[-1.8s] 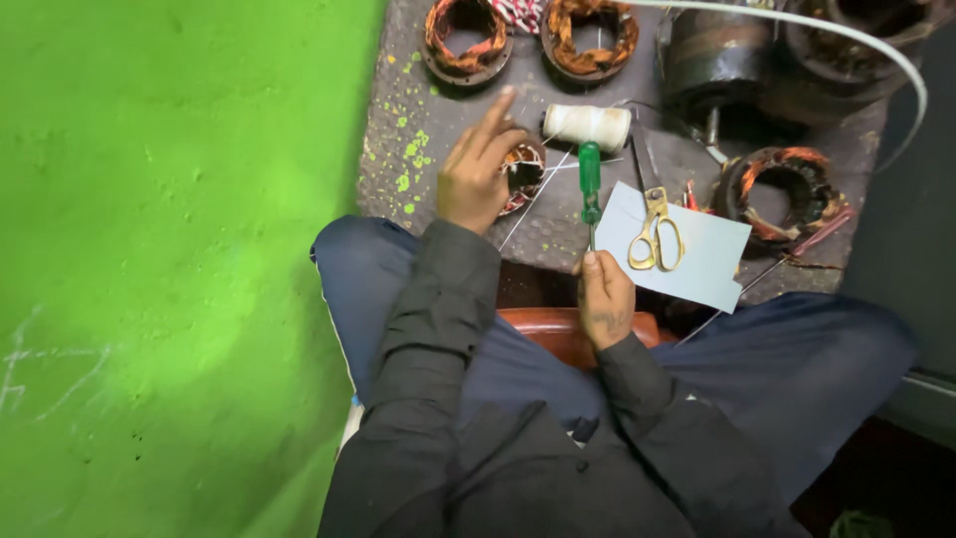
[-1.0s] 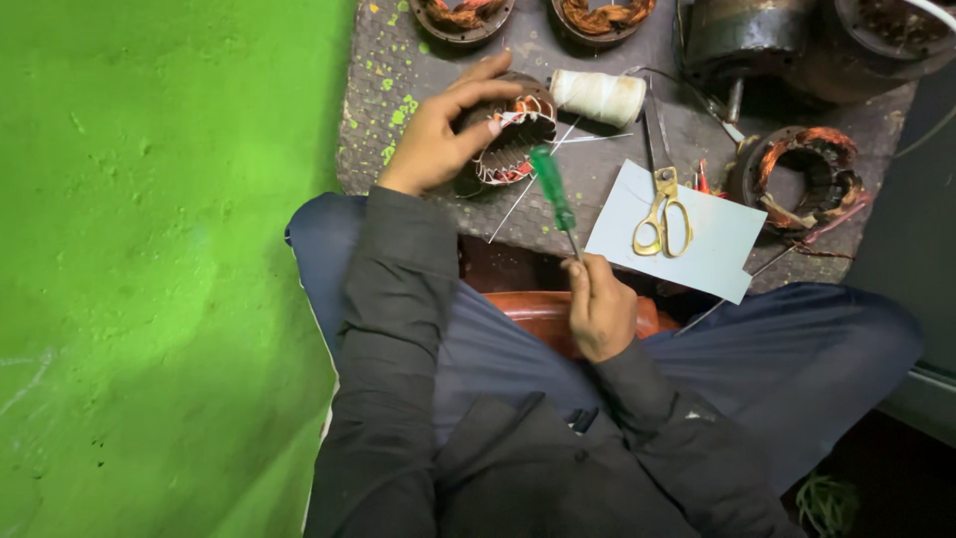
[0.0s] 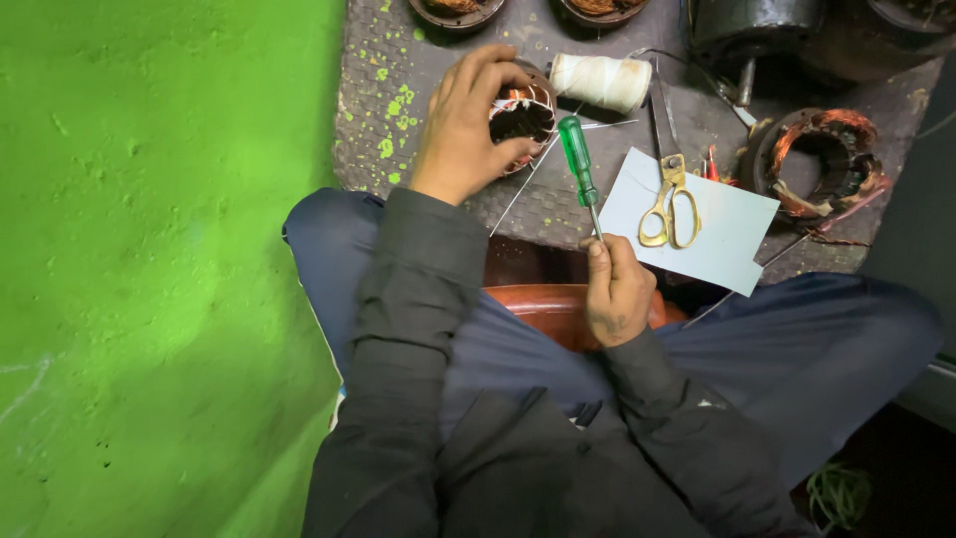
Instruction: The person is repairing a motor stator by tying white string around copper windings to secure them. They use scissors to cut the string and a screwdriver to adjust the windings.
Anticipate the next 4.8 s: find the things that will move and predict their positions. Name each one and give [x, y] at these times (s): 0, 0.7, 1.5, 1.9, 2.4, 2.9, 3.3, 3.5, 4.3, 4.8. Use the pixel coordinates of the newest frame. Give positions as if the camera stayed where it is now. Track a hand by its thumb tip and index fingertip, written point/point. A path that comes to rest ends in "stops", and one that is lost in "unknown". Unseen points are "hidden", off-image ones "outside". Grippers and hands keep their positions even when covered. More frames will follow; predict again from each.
green-handled screwdriver: [587, 191] [580, 194] [575, 197] [563, 205] [549, 211] [673, 188] [581, 207] [785, 274] [576, 210] [538, 219]
left hand: [528, 146]/[518, 83] [518, 152]/[529, 78] [507, 145]/[503, 66] [496, 131]/[520, 76] [515, 114]/[518, 78] [506, 92]/[513, 79] [507, 81]/[518, 72] [507, 85]/[518, 76] [513, 85]/[521, 74] [514, 89]/[522, 77]
right hand: [597, 243]/[592, 243] [593, 246]/[589, 243] [588, 252]/[585, 246] [578, 254]/[577, 248] [566, 255]/[568, 252] [651, 301]/[637, 284] [593, 263]/[582, 267] [663, 290]/[638, 279] [579, 257]/[572, 258] [563, 254]/[558, 256]

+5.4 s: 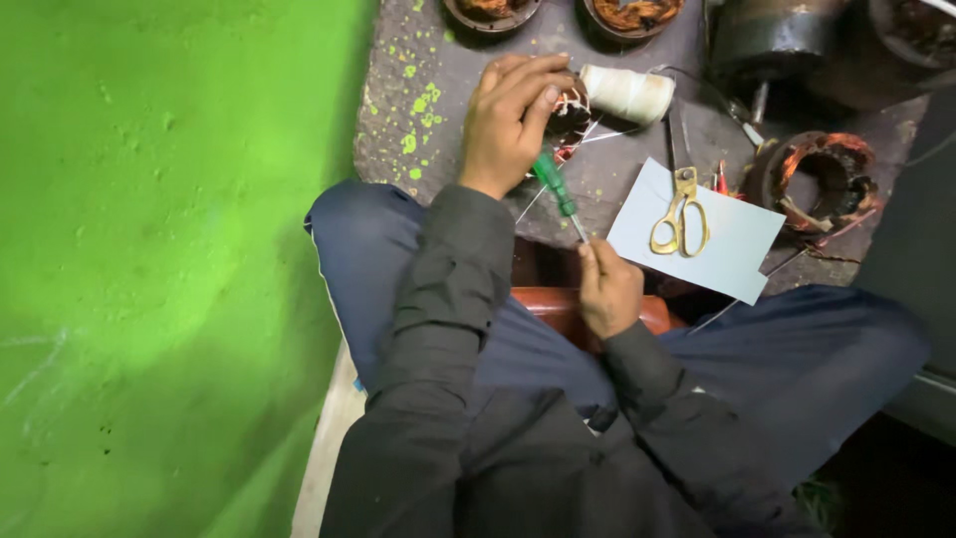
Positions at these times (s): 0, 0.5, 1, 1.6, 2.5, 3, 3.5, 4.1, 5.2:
copper-wound stator laced with white string: [547, 118] [552, 124] [550, 118] [564, 115] [565, 103] [570, 106] [545, 98] [535, 121] [528, 126]
green-handled screwdriver: [568, 208] [581, 203] [600, 206] [627, 200] [572, 199] [578, 201] [613, 194] [646, 192] [712, 334]
left hand: [553, 86]/[566, 81] [561, 87]/[572, 81] [574, 97]/[551, 82] [572, 87]/[581, 58] [568, 87]/[580, 59] [577, 96]/[584, 53] [530, 92]/[517, 32] [526, 91]/[504, 60] [546, 57]/[542, 51]
right hand: [582, 246]/[580, 244] [587, 245]/[585, 238] [608, 251]/[600, 253] [633, 257]/[630, 247] [580, 250]/[569, 267] [580, 250]/[569, 262] [616, 243]/[597, 248] [640, 243]/[619, 242] [632, 294]/[628, 272]

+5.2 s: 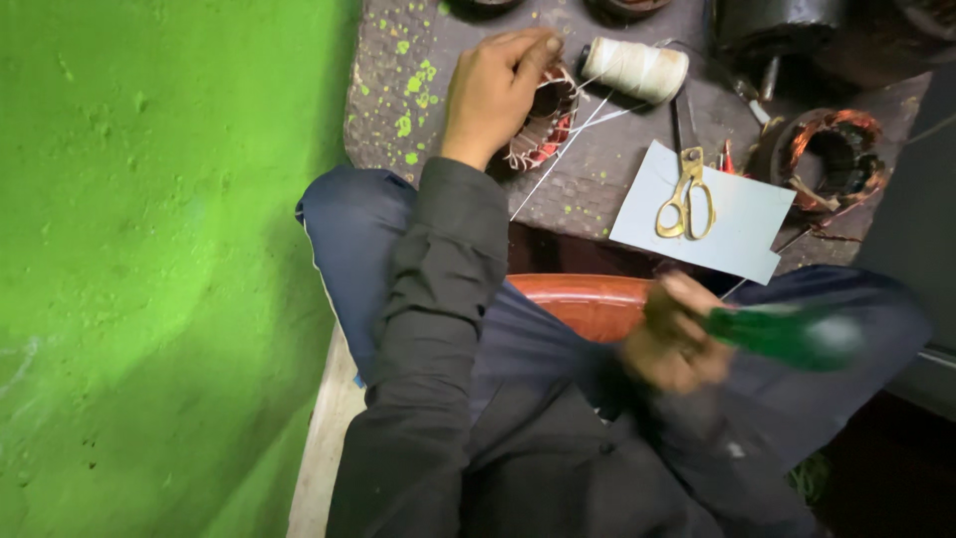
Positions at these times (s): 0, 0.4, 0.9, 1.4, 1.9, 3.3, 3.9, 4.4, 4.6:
green-handled screwdriver: [726, 324] [607, 208] [592, 184] [615, 188] [602, 188] [583, 181] [590, 180] stops
left hand: [551, 41]/[546, 34] [558, 42]/[553, 39] [557, 50]/[552, 48] [555, 48]/[551, 45] [552, 47]/[546, 46] [554, 50]/[551, 47] [534, 41]/[526, 44] stops
right hand: [643, 285]/[638, 263] [611, 235]/[610, 229] [596, 224]/[600, 222] [610, 231]/[608, 230] [601, 234]/[603, 235] [590, 224]/[593, 226] [590, 227]/[572, 241] [588, 219]/[572, 232] [589, 219]/[574, 232]

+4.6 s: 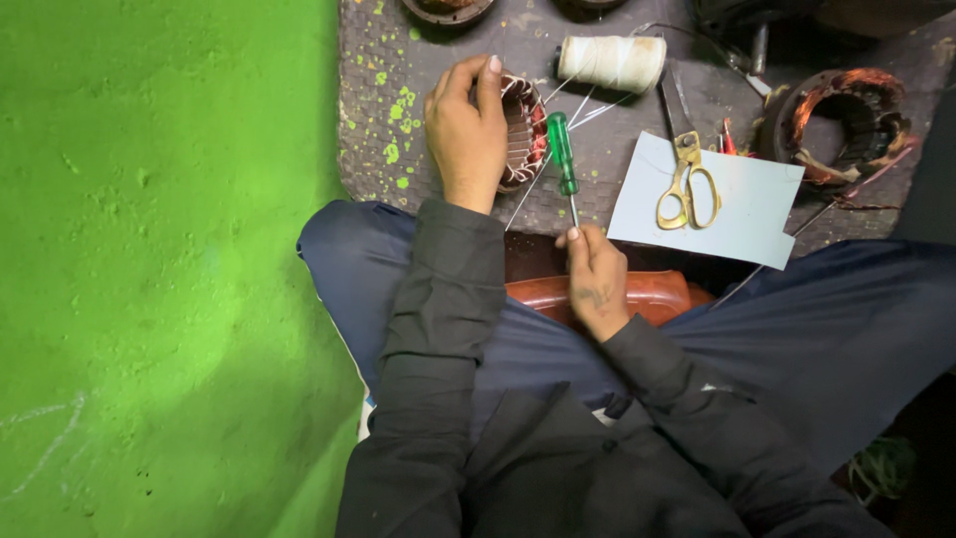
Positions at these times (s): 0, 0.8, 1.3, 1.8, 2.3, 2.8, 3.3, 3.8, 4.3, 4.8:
copper-wound stator laced with white string: [505, 131] [502, 132] [503, 129] [504, 132] [517, 129] [602, 159] [642, 179] [656, 198] [634, 198] [622, 205]
green-handled screwdriver: [569, 184] [572, 185] [562, 191] [571, 182] [620, 160] [591, 140] stops
left hand: [493, 64]/[489, 66] [494, 62]/[491, 65] [486, 62]/[487, 62] [511, 75]/[494, 61] [502, 118]/[484, 59] [577, 171]/[548, 110] [647, 238]/[607, 149] [694, 293]/[682, 240] [650, 269]/[657, 230] [644, 278]/[625, 255]
right hand: [580, 227]/[569, 240] [578, 233]/[567, 245] [576, 235]/[568, 242] [589, 225]/[589, 232] [641, 198]/[647, 194] [693, 122]/[632, 134] [715, 126]/[660, 141] [724, 162]/[670, 173] [717, 159]/[664, 173] [697, 174]/[664, 147]

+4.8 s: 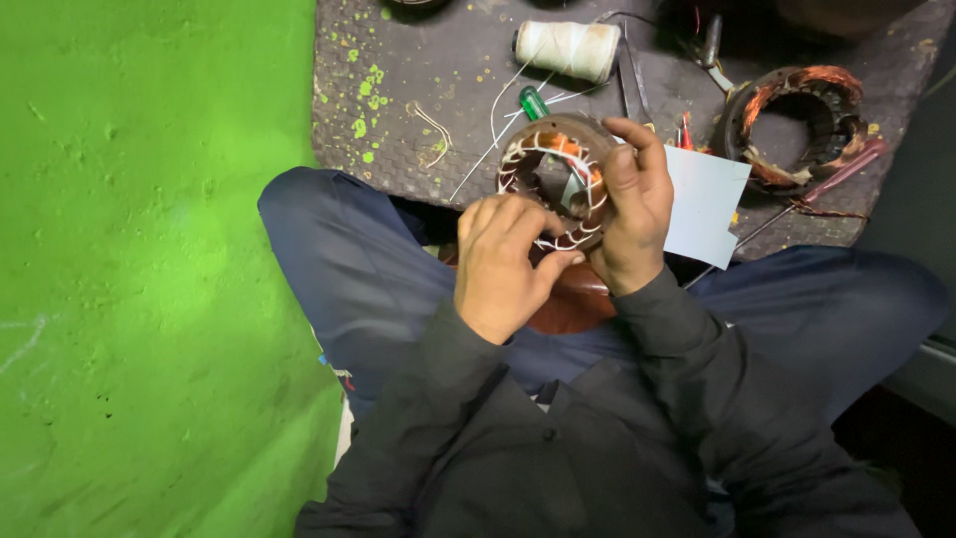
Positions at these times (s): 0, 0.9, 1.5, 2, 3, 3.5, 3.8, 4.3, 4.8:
copper-wound stator laced with white string: [557, 181] [589, 190] [595, 183] [581, 174] [533, 199] [575, 170] [568, 171] [557, 187] [531, 203]
left hand: [578, 257]/[556, 232] [604, 271]/[581, 254] [619, 259]/[596, 244] [599, 250]/[586, 231] [517, 195]/[518, 125] [529, 208]/[518, 140] [529, 200]/[517, 145] [539, 200]/[527, 139] [503, 159]/[519, 127]
right hand: [628, 150]/[610, 123] [711, 166]/[639, 118] [702, 161]/[650, 115] [679, 138]/[628, 122] [584, 171]/[577, 130] [625, 157]/[633, 105] [617, 149]/[631, 107] [538, 235]/[604, 154] [487, 275]/[533, 205]

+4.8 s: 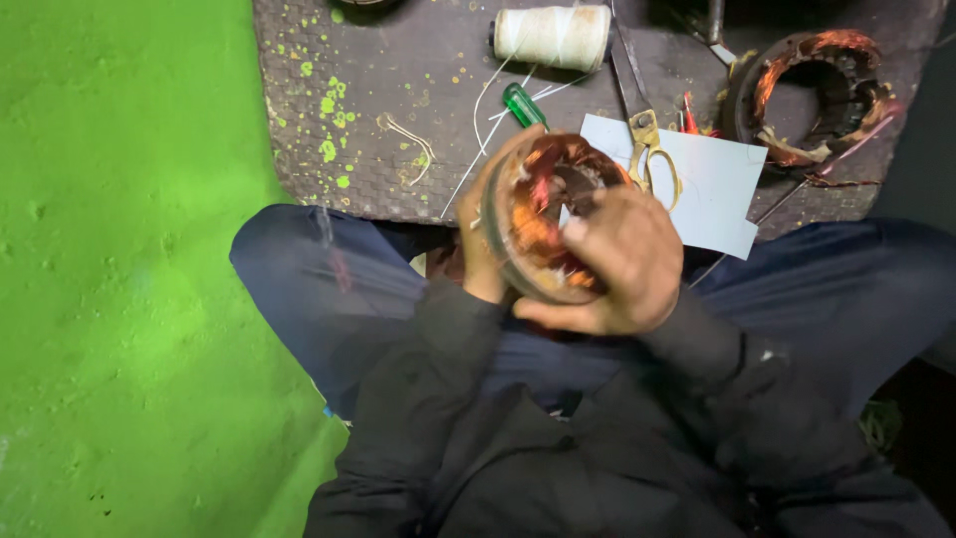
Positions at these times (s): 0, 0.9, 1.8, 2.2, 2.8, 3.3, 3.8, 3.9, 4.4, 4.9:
copper-wound stator laced with white string: [559, 218] [639, 158] [627, 151] [625, 157] [617, 166] [615, 173] [595, 191] [611, 170] [561, 168] [541, 157]
left hand: [517, 169]/[530, 131] [569, 204]/[555, 138] [573, 202]/[544, 140] [557, 191]/[541, 146] [543, 166]/[539, 154] [570, 188]/[531, 124] [554, 189]/[533, 118] [536, 190]/[528, 112] [457, 169]/[528, 113] [467, 182]/[478, 107]
right hand: [524, 304]/[574, 231] [769, 117]/[671, 137] [743, 111]/[657, 137] [740, 110]/[652, 133] [713, 133]/[651, 95] [702, 127]/[634, 108] [669, 175]/[630, 118] [637, 205]/[660, 109] [575, 233]/[640, 166] [687, 281]/[788, 258]

